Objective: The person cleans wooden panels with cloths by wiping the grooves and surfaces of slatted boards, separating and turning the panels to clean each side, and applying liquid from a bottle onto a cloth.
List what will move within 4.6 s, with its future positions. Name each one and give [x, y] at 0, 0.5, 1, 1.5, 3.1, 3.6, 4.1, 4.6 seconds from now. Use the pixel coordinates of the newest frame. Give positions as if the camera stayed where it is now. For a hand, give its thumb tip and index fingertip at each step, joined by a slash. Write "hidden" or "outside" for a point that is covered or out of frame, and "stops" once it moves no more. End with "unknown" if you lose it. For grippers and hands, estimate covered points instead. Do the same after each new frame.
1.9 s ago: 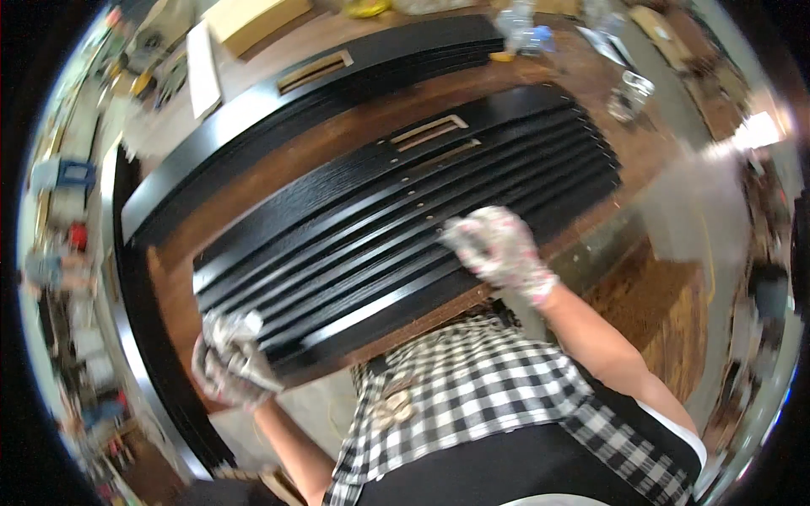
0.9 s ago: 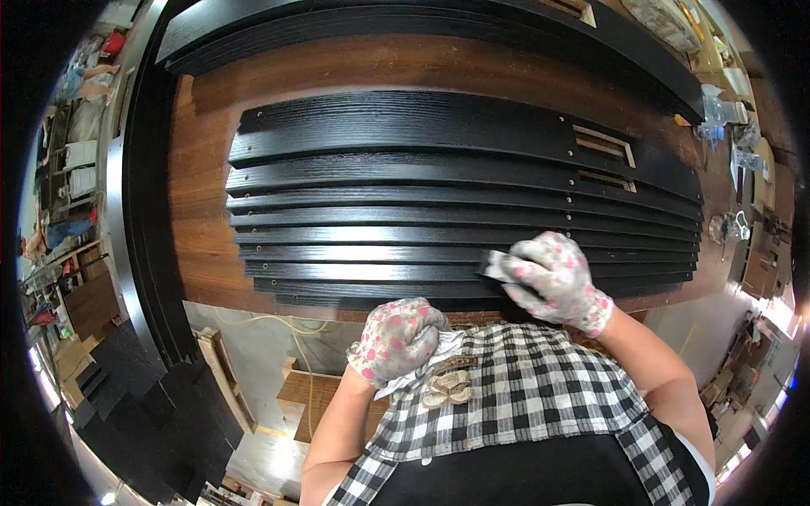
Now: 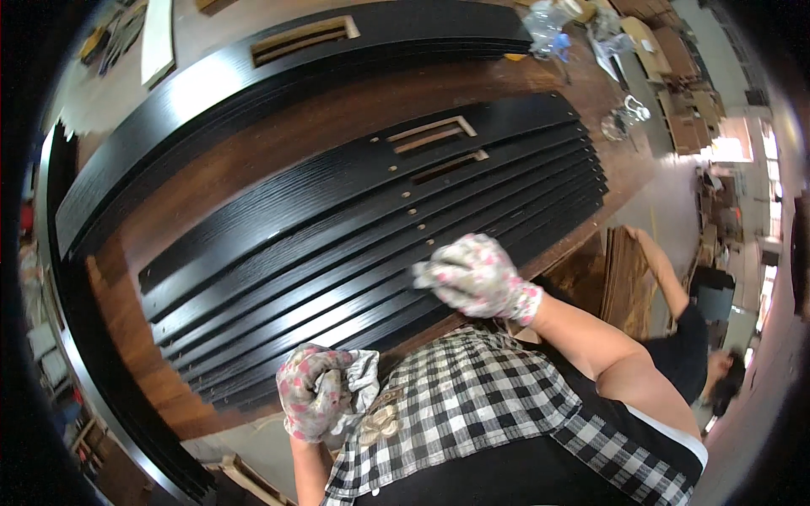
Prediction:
white cloth rag: [354, 382] [387, 371] [310, 369] [287, 281] [287, 269] [316, 289] [202, 332] [243, 306]
small grey applicator pad: [425, 275] [586, 190] [600, 122] [626, 121] stops
left hand: [340, 372]/[344, 363] [378, 354]/[372, 343] [242, 349]/[239, 327] [277, 289]/[256, 262] [279, 279]/[265, 263] [285, 300]/[259, 279] [206, 344]/[185, 335] [256, 340]/[226, 318]
right hand: [439, 286]/[429, 273] [592, 192]/[597, 187] [598, 125]/[605, 120] [465, 175]/[458, 146] [438, 203]/[440, 181] [441, 192]/[443, 173] [436, 185]/[441, 166] [434, 177]/[437, 159]

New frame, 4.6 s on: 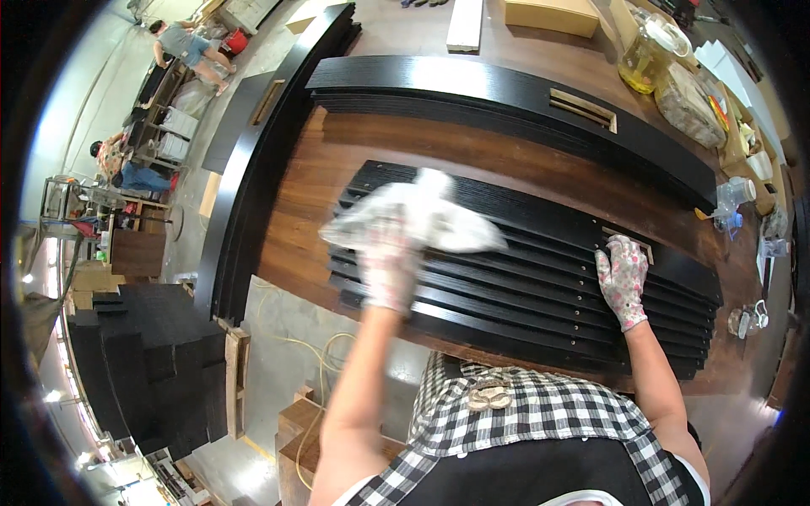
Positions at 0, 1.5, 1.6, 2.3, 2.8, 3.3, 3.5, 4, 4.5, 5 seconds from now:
white cloth rag: [424, 218] [568, 241] [552, 235] [673, 269] [699, 289] [678, 332] [698, 333] [716, 331] [634, 311] [615, 334]
small grey applicator pad: [743, 324] [743, 324] [743, 324] [743, 324] [743, 324] [743, 324] [743, 324] [743, 324] [740, 314] [696, 371]
left hand: [408, 244]/[406, 212] [565, 229]/[570, 209] [542, 187]/[547, 168] [571, 232]/[580, 210] [568, 227]/[577, 205] [570, 217]/[576, 198] [569, 215]/[575, 196] [610, 236]/[616, 203] [647, 278]/[637, 278] [622, 328]/[619, 321]
right hand: [602, 253]/[612, 243] [562, 252]/[575, 222] [544, 251]/[558, 220] [667, 270]/[676, 257] [692, 290]/[702, 277] [680, 338]/[691, 324] [697, 347]/[699, 344] [715, 333]/[719, 326] [741, 315]/[743, 319] [688, 371]/[695, 372]

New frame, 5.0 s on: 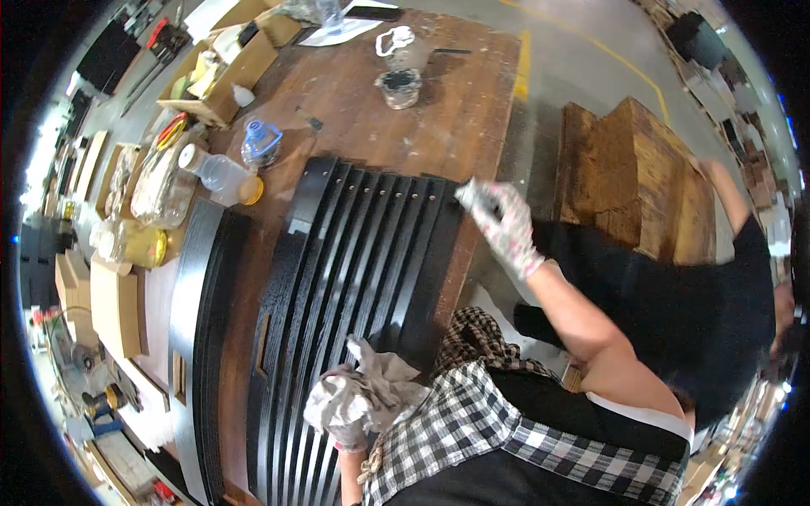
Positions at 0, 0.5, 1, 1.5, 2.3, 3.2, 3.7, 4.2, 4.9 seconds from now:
white cloth rag: [364, 392] [381, 397] [389, 392] [395, 392] [393, 396] [377, 426] [385, 421] [390, 420] [395, 422]
small grey applicator pad: [472, 196] [475, 171] [462, 175] [454, 186] [433, 229] [385, 352] [370, 326] [361, 355] [362, 379]
left hand: [357, 387]/[355, 378] [393, 391]/[389, 381] [405, 389]/[400, 381] [406, 392]/[404, 385] [404, 399]/[401, 392] [392, 428]/[387, 418] [401, 421]/[389, 408] [401, 419]/[389, 408] [401, 418]/[395, 410]
right hand: [472, 205]/[476, 188] [467, 173]/[476, 170] [457, 184]/[463, 174] [449, 192]/[456, 179] [428, 239]/[434, 225] [396, 362]/[389, 352] [381, 330]/[366, 322] [375, 356]/[355, 357] [376, 380]/[361, 376]

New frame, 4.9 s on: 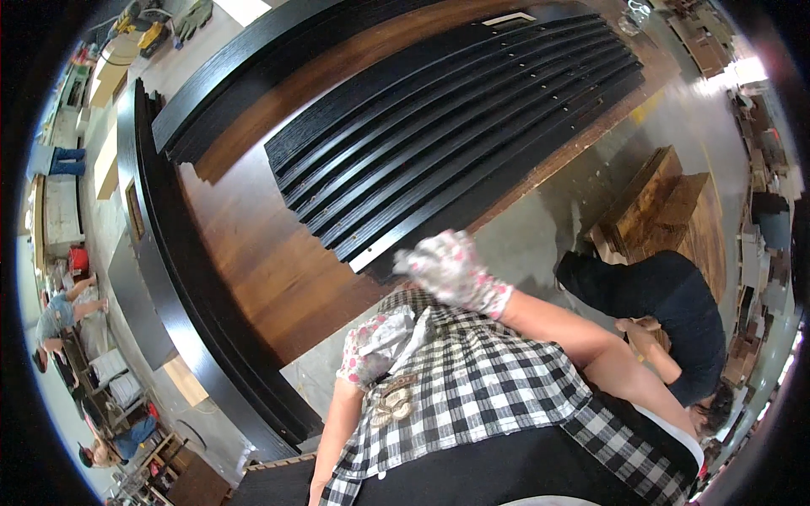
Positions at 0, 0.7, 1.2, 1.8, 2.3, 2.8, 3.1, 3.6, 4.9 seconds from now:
white cloth rag: [390, 342] [388, 317] [427, 308] [558, 192] [349, 344] [224, 402] [208, 330] [353, 230] [326, 168]
small grey applicator pad: [405, 262] [534, 183] [584, 167] [606, 214] [587, 139] [620, 125] [629, 121] [607, 67] [602, 52]
stack of black wooden panels: [475, 126] [475, 126] [475, 126] [475, 126] [475, 126] [475, 126] [475, 126] [475, 126] [380, 204]
left hand: [400, 341]/[401, 328] [412, 317]/[414, 303] [453, 304]/[453, 280] [545, 212]/[560, 186] [343, 358]/[349, 328] [222, 391]/[218, 387] [208, 325]/[196, 312] [373, 226]/[360, 199] [354, 156]/[343, 127]
right hand: [413, 276]/[404, 258] [531, 198]/[534, 177] [579, 171]/[584, 167] [596, 227]/[602, 215] [594, 136]/[586, 129] [625, 119]/[616, 112] [633, 119]/[630, 121] [608, 70]/[606, 76] [507, 247]/[497, 266]

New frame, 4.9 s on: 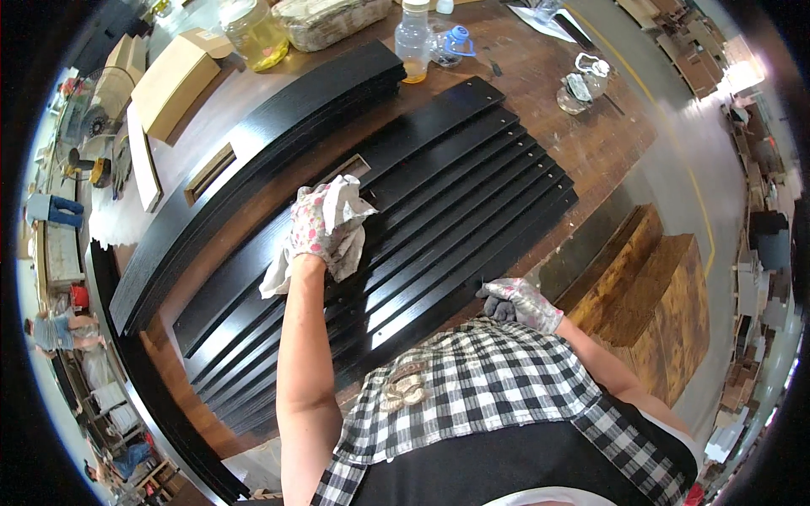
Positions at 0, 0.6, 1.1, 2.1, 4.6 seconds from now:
white cloth rag: [332, 228] [334, 239] [346, 237] [361, 229] [349, 253]
stack of black wooden panels: [380, 250] [382, 258] [388, 260] [386, 262] [403, 230]
left hand: [355, 215]/[342, 189] [352, 222]/[340, 195] [361, 230]/[349, 200] [377, 220]/[363, 194] [361, 246]/[365, 224]
right hand: [487, 283]/[480, 296] [477, 290]/[470, 301] [480, 295]/[473, 302] [467, 279]/[466, 309] [422, 295]/[408, 279]

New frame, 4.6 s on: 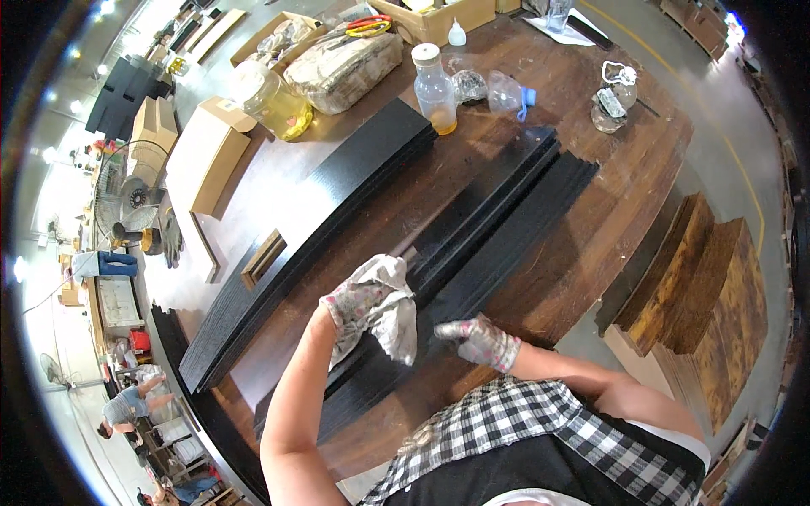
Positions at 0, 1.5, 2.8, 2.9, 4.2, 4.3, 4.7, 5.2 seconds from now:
white cloth rag: [380, 306] [385, 380] [421, 408] [423, 407] [420, 411] [417, 414] [420, 415] [428, 397]
stack of black wooden panels: [430, 278] [421, 292] [397, 296] stops
clear bottle top with blue cap: [510, 96] [510, 96] [514, 89] [513, 80] [457, 96] [448, 93] [445, 105] [445, 105]
white-capped bottle of amber liquid: [434, 91] [434, 91] [434, 91] [434, 91] [434, 91] [434, 91] [434, 91] [407, 100]
left hand: [389, 300]/[392, 280] [394, 376]/[388, 353] [404, 383]/[399, 386] [405, 384]/[399, 387] [402, 393]/[398, 400] [402, 394]/[396, 398] [402, 395]/[396, 393] [428, 371]/[421, 357]
right hand: [443, 340]/[430, 327] [442, 317]/[432, 329] [529, 99]/[533, 85] [525, 91]/[528, 78] [474, 99]/[464, 89] [461, 87]/[450, 76] [454, 77]/[439, 61] [405, 84]/[384, 34]

